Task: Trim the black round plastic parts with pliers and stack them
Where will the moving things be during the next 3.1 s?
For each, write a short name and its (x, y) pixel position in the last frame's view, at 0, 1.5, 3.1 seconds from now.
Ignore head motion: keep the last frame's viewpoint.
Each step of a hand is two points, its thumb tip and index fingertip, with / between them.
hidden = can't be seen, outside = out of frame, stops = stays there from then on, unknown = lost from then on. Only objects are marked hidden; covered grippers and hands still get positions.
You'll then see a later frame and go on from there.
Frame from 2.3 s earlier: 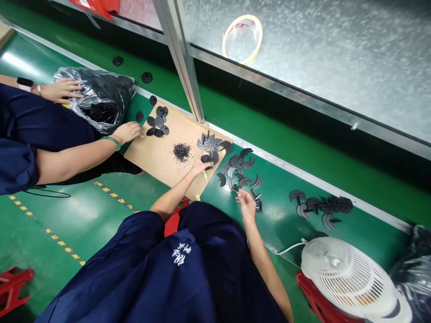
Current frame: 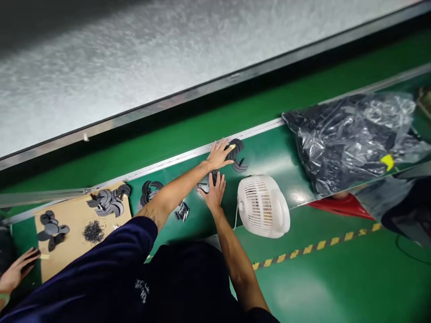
bunch of black crescent plastic parts: (222, 165) (207, 187) (149, 174)
left hand: (230, 162)/(233, 147) (202, 181)/(204, 166) (121, 190)/(113, 178)
right hand: (200, 186)/(210, 173) (203, 192)/(208, 187) (153, 168)/(164, 162)

